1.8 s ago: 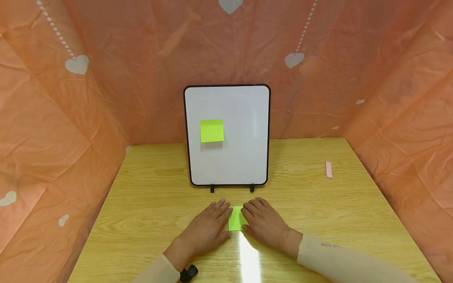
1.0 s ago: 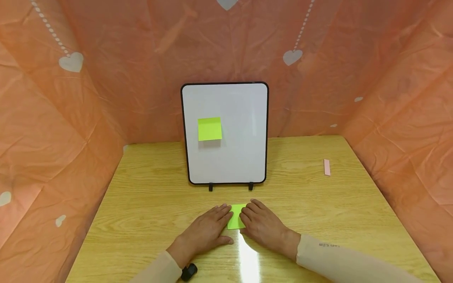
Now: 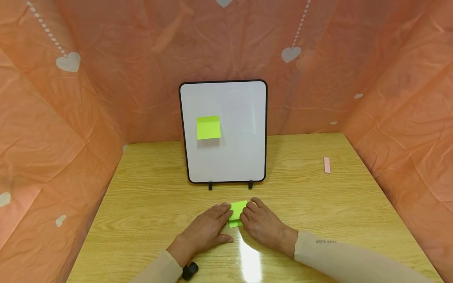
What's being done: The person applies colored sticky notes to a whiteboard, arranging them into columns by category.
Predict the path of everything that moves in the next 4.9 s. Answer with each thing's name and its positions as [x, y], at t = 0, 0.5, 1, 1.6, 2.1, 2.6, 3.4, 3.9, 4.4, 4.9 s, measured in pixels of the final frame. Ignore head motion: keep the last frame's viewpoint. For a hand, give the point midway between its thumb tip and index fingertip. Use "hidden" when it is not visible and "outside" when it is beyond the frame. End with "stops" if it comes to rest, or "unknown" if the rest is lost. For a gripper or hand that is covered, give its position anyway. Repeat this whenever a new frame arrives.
right hand: [243, 221] [244, 218] [242, 224] [245, 217] [242, 216] [241, 217] [241, 219] [242, 216] [240, 215] [240, 212]

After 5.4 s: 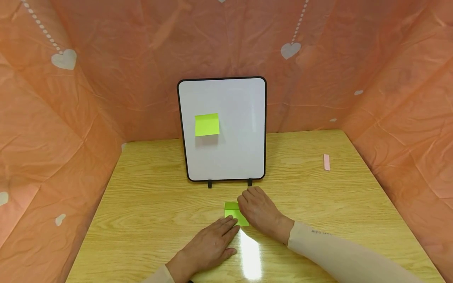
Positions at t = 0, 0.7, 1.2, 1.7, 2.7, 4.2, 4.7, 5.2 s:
green sticky note: [236, 204] [235, 202] [235, 201] [235, 201] [235, 201] [236, 196] [239, 168] [231, 159]
right hand: [240, 205] [241, 197] [240, 196] [241, 195] [238, 195] [243, 188] [244, 175] [237, 163]

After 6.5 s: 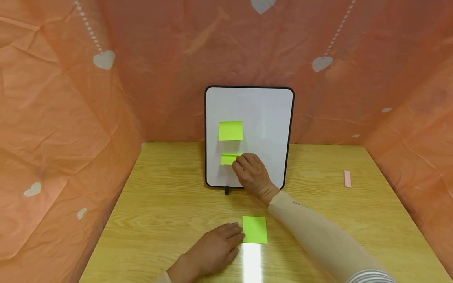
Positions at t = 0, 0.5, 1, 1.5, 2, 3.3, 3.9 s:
left hand: [238, 243] [245, 253] [245, 253] unknown

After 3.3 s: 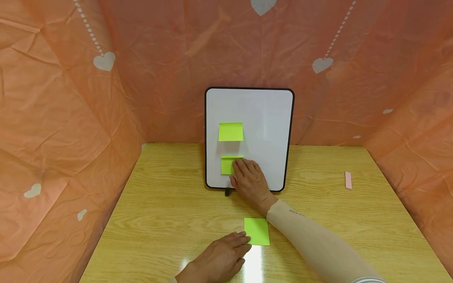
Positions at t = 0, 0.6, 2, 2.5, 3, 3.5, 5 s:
left hand: [245, 254] [246, 253] [225, 169] [221, 168] [227, 169] [218, 168] [218, 169]

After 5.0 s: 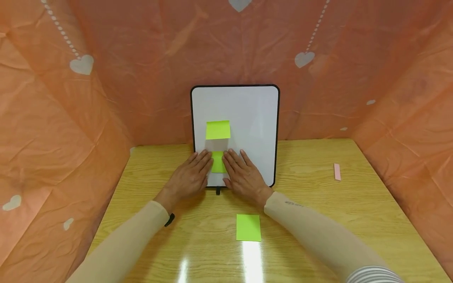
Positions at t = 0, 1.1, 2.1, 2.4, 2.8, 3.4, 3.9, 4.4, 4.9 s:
right hand: [221, 168] [228, 167] [220, 167] [229, 167] [222, 169] [229, 168] [229, 169] [235, 169] [253, 170]

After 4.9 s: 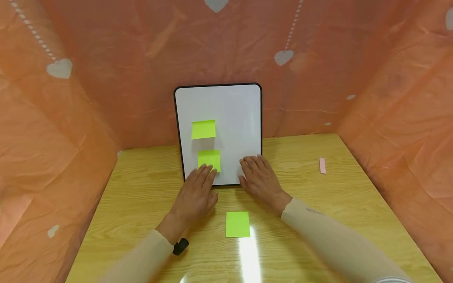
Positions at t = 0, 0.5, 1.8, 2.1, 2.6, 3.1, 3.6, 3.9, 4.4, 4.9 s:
green sticky note pad: [238, 224] [238, 224] [219, 224] [209, 222] [199, 223] [198, 223] [198, 223] [198, 223] [197, 224] [194, 224]
narrow pink sticky note pad: [322, 165] [322, 165] [323, 164] [321, 166] [301, 174] [271, 192] [254, 208] [248, 213] stops
left hand: [213, 181] [234, 208] [224, 237] [214, 235] [203, 234] [202, 234] [202, 234] [201, 234] [202, 233] [230, 222]
right hand: [239, 168] [270, 167] [316, 174] [313, 176] [295, 186] [268, 206] [250, 223] [244, 229] [244, 228] [253, 219]

